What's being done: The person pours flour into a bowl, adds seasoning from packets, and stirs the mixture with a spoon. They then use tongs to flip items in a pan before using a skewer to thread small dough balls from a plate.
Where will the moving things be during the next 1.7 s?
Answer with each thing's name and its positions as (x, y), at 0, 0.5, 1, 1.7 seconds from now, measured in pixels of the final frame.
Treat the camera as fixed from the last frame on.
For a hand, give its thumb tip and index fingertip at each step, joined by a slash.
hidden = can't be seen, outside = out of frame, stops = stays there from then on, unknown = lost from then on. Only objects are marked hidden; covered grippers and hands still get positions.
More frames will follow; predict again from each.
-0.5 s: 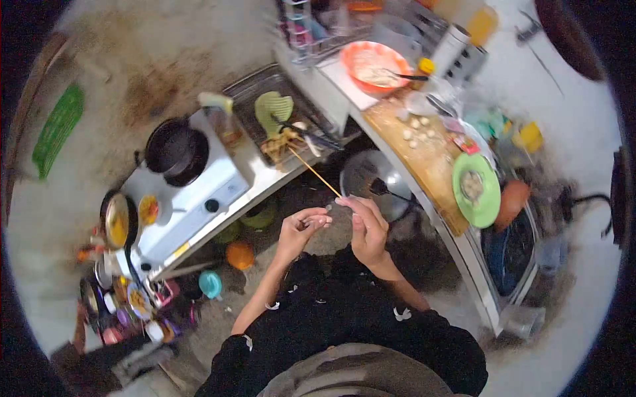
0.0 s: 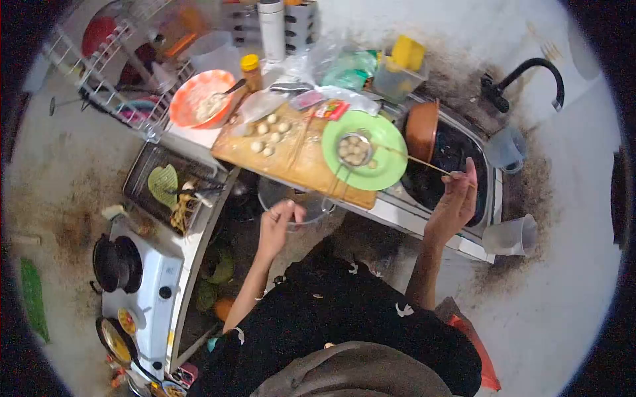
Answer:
thin wooden skewer: (415, 160) (419, 156) (409, 149) (408, 146)
left hand: (292, 204)/(302, 214) (345, 194)/(331, 170) (331, 170)/(322, 159) (364, 165)/(368, 151)
right hand: (471, 180)/(468, 160) (466, 155)/(453, 146) (444, 146)/(433, 141) (439, 139)/(428, 132)

